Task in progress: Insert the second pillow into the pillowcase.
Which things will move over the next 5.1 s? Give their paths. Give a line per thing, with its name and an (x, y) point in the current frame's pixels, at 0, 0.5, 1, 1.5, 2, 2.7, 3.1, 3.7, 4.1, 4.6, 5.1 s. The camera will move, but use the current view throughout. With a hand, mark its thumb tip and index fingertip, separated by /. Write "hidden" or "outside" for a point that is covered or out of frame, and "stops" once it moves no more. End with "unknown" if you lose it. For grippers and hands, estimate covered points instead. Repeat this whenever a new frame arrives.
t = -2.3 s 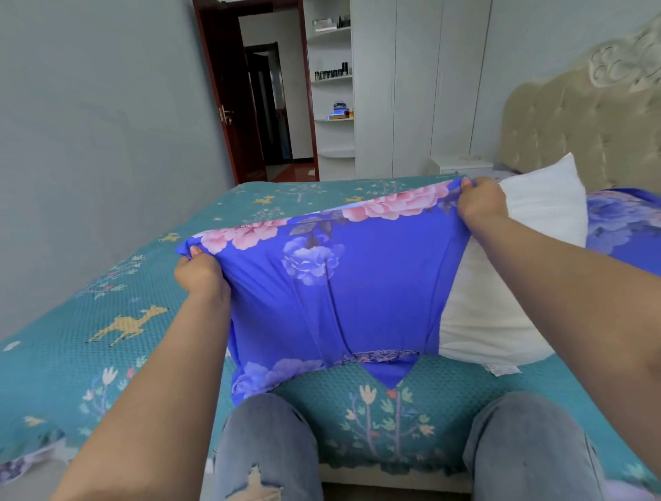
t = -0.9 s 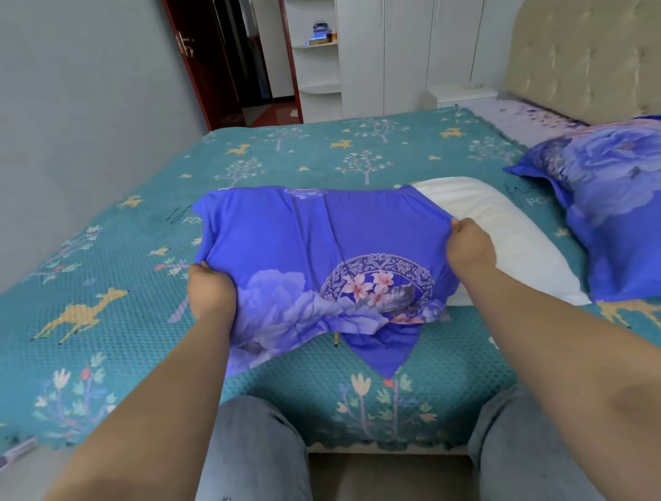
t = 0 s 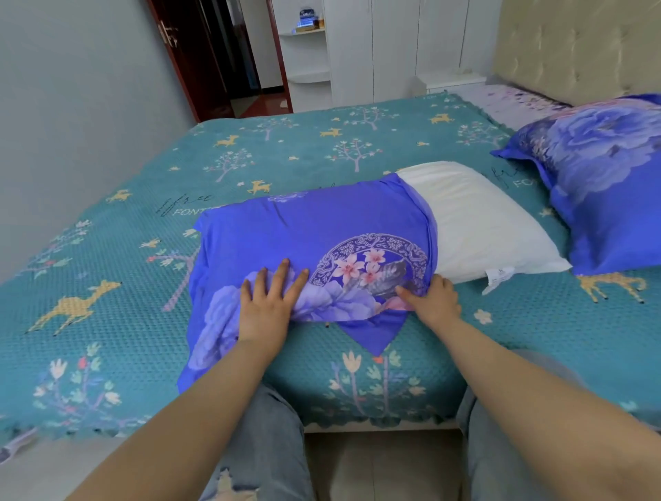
blue floral pillowcase: (310, 258) (309, 228) (344, 307) (329, 318) (335, 317) (351, 314) (314, 284) (300, 280) (317, 306) (344, 315) (309, 296)
white pillow insert: (470, 222) (527, 146) (518, 268) (503, 273) (509, 281) (505, 280) (506, 277) (504, 282) (505, 284) (509, 286) (491, 267)
left hand: (285, 313)/(297, 278) (231, 197)/(239, 186) (295, 229)/(263, 231) (299, 259)/(276, 260) (310, 261)/(305, 269) (324, 259)/(317, 253) (395, 254)/(409, 259) (370, 285)/(334, 285) (414, 297)/(398, 317) (330, 277)/(327, 266) (232, 244)/(206, 261)
right hand: (401, 287)/(427, 287) (448, 167)/(440, 173) (388, 208)/(413, 215) (373, 260)/(402, 231) (385, 268)/(408, 242) (407, 258)/(408, 242) (410, 261)/(401, 252) (403, 255)/(410, 242) (415, 253)/(411, 247) (417, 282)/(415, 251) (402, 238)/(395, 207)

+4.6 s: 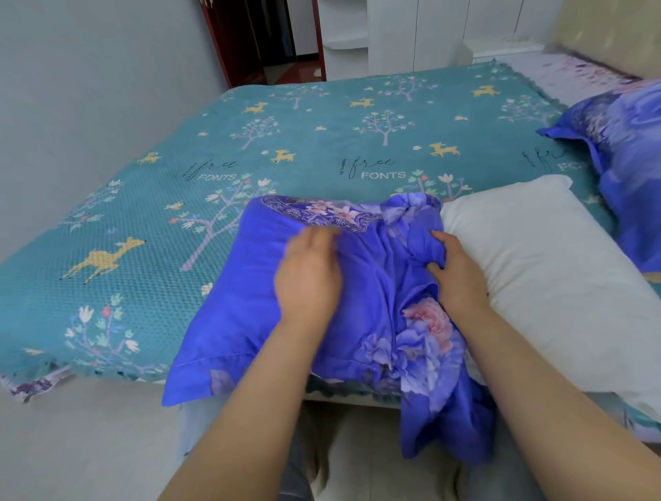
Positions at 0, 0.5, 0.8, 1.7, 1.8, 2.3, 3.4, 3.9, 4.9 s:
blue floral pillowcase: (351, 289) (315, 266) (292, 241) (323, 238) (324, 238) (346, 174) (347, 194) (360, 210) (372, 210)
white pillow insert: (532, 274) (514, 251) (454, 238) (468, 279) (468, 282) (489, 202) (373, 291) (382, 288) (365, 288)
left hand: (338, 248)/(336, 238) (242, 208)/(217, 224) (266, 234)/(247, 212) (293, 256)/(235, 264) (294, 259)/(251, 283) (316, 179)/(292, 144) (357, 282)/(331, 223) (356, 271)/(329, 235) (290, 253)/(282, 234)
right hand: (432, 263)/(433, 230) (419, 214)/(415, 180) (357, 214)/(380, 190) (443, 212)/(487, 199) (450, 217)/(506, 205) (454, 210)/(458, 212) (418, 250)/(405, 242) (479, 267)/(463, 236) (542, 275)/(522, 249)

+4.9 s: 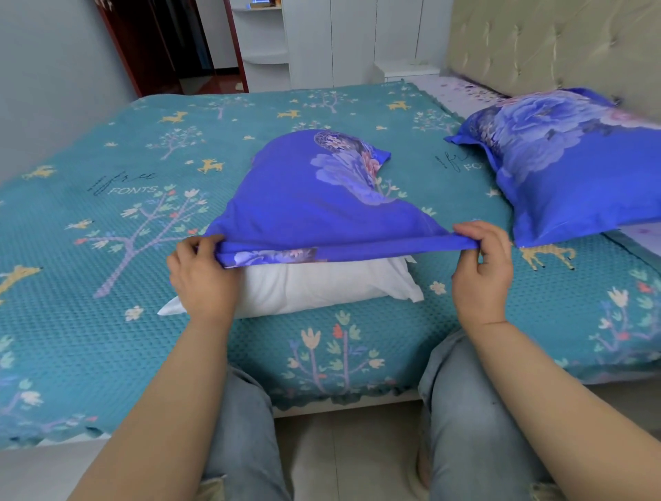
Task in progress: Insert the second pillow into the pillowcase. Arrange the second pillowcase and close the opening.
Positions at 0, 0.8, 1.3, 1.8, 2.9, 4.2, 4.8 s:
blue floral pillowcase: (315, 205) (310, 232) (303, 247) (301, 241) (295, 223) (329, 179) (325, 168)
white pillow insert: (315, 286) (315, 286) hidden hidden (274, 308) (347, 256) (345, 243)
left hand: (233, 258)/(222, 239) (195, 304)/(206, 308) (193, 361)/(197, 359) (179, 315)/(188, 312) (261, 286)/(235, 268) (217, 308)/(214, 309) (247, 228)/(236, 219)
right hand: (471, 250)/(452, 229) (420, 314)/(413, 308) (419, 321)/(416, 311) (421, 306)/(416, 302) (332, 228)/(331, 212) (290, 317)/(254, 260) (275, 241)/(274, 246)

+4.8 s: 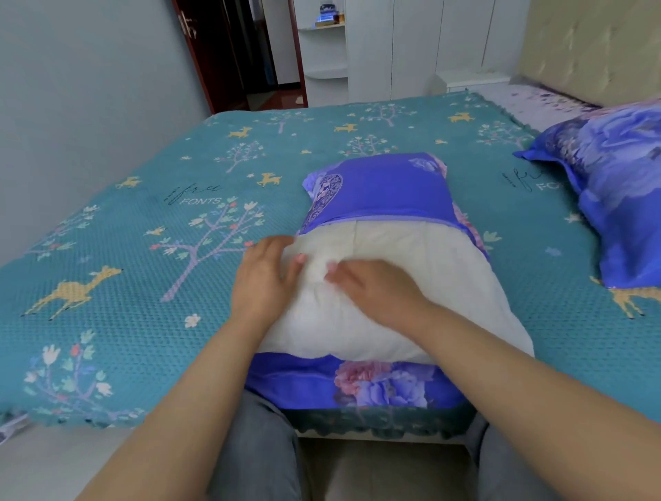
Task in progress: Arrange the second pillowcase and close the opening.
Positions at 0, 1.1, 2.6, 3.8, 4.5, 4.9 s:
blue floral pillowcase: (382, 196) (378, 210) (380, 217) stops
white pillow insert: (398, 274) (379, 306) (381, 304) (409, 306) (404, 313) (408, 315)
left hand: (299, 254)/(289, 242) (284, 266)/(283, 272) (375, 355)/(367, 285) (317, 299)/(338, 282) (376, 269)/(367, 270) (377, 262)/(371, 259)
right hand: (326, 270)/(325, 273) (473, 270)/(476, 272) (397, 321)/(389, 298) (351, 294)/(338, 281) (408, 292)/(413, 266) (376, 297)/(375, 273)

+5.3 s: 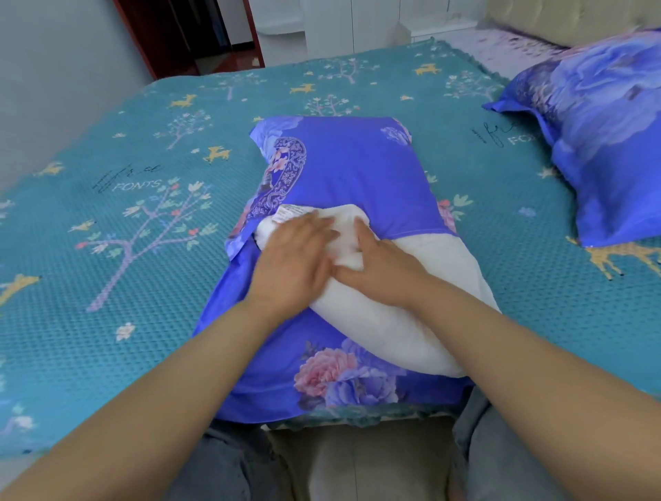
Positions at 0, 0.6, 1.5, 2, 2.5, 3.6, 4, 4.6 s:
blue floral pillowcase: (346, 186) (346, 186) (346, 186) (346, 186) (346, 186) (322, 293) (325, 282) (319, 291)
white pillow insert: (372, 294) (380, 283) (352, 272) (325, 268) (332, 278) (324, 215) (324, 200) (330, 209)
left hand: (324, 250)/(334, 226) (403, 258)/(371, 223) (358, 270)/(348, 239) (300, 240)/(296, 221) (315, 351)/(320, 256) (315, 227)/(313, 195) (312, 209)/(315, 185) (322, 220)/(321, 188)
right hand: (331, 267)/(357, 221) (380, 361)/(395, 270) (359, 239)/(346, 231) (315, 227)/(319, 219) (312, 245)/(330, 241) (338, 278)/(350, 244) (364, 274)/(366, 271) (374, 314)/(378, 290)

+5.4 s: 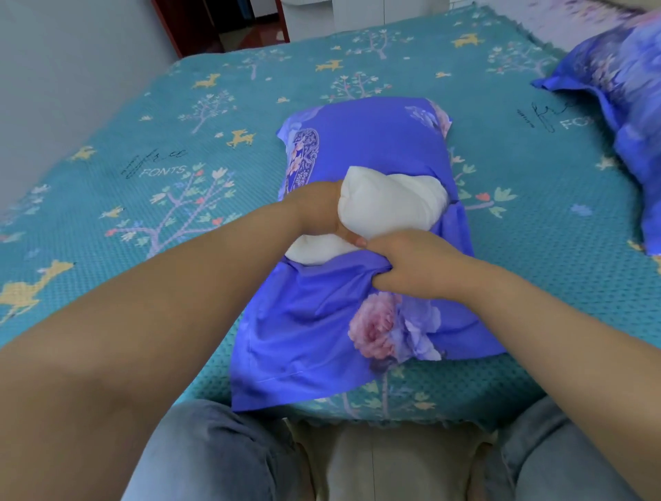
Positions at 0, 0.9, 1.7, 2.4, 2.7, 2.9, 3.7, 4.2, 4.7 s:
blue floral pillowcase: (346, 274) (363, 202) (375, 251) (352, 228) (359, 240) (350, 238) (339, 244) stops
white pillow insert: (377, 207) (355, 217) (377, 239) hidden hidden hidden hidden hidden (359, 225)
left hand: (360, 236)/(363, 211) (390, 257)/(381, 244) (396, 268)/(349, 280) (274, 194)/(250, 188) (347, 232)/(336, 218) (412, 315)/(387, 277) (375, 331)/(353, 294) (340, 306)/(340, 313) (335, 291)/(337, 303)
right hand: (372, 268)/(375, 265) (394, 204)/(387, 198) (393, 234)/(422, 231) (431, 217)/(450, 216) (432, 272)/(432, 306) (450, 288)/(466, 292) (425, 350)/(421, 350) (405, 351)/(403, 341) (380, 330)/(390, 340)

